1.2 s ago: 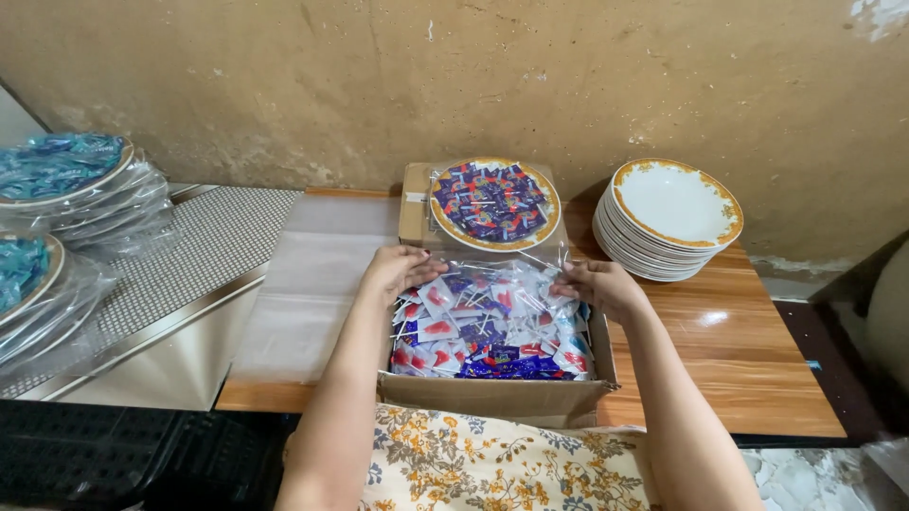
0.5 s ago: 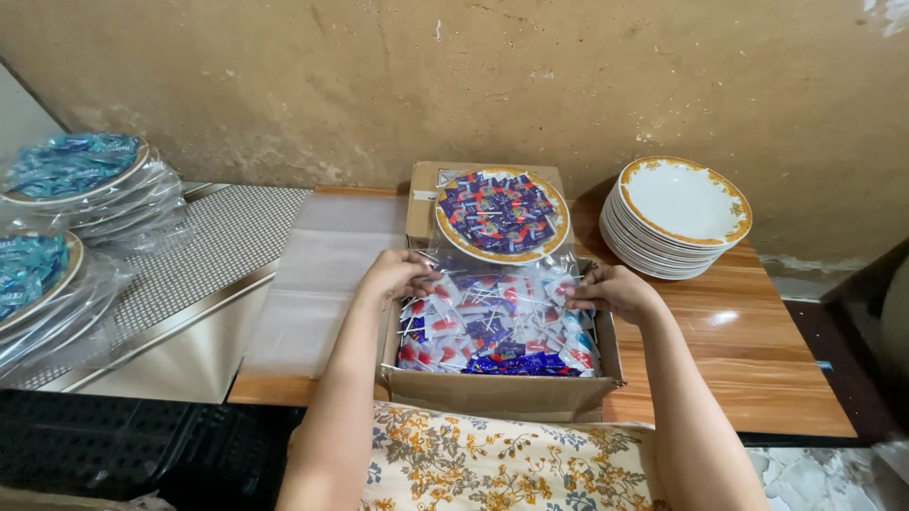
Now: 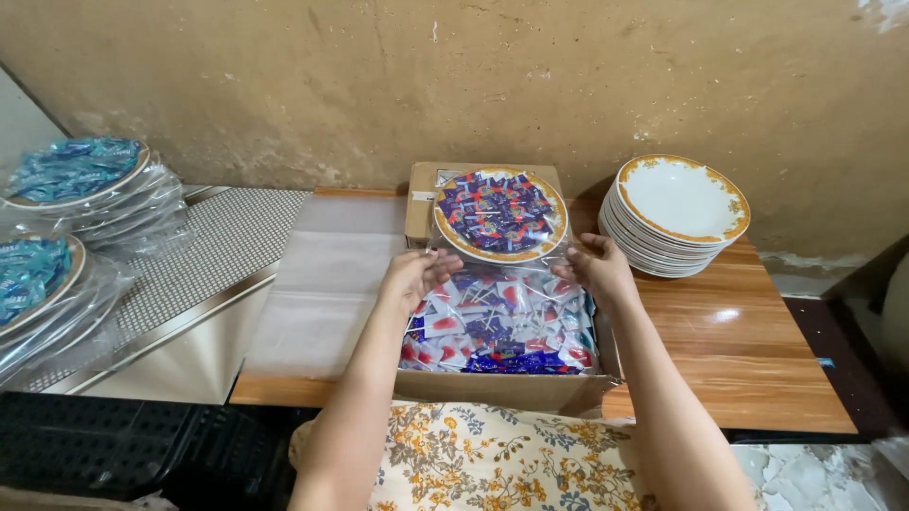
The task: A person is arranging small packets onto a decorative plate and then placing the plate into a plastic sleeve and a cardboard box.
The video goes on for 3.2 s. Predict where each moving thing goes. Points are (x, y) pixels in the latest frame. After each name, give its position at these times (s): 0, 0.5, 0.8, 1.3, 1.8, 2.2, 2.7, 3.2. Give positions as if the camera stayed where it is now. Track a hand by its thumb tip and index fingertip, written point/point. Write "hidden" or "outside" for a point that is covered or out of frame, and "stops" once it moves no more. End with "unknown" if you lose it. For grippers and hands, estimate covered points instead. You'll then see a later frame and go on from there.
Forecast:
gold-rimmed plate of purple packets: (500, 214) (500, 222) (499, 220) (499, 221) (507, 216) (506, 217) (492, 233) (487, 239)
left hand: (438, 253)/(445, 252) (425, 260)/(430, 257) (433, 262)/(398, 260) (481, 257)/(445, 266) (493, 246)/(464, 245) (488, 246)/(475, 244) (471, 258)/(461, 251) (479, 269)/(444, 256)
right hand: (569, 249)/(586, 236) (565, 266)/(569, 251) (564, 265)/(564, 261) (565, 262)/(562, 257) (589, 259)/(593, 238) (565, 278)/(577, 248) (569, 283)/(572, 286) (600, 254)/(575, 264)

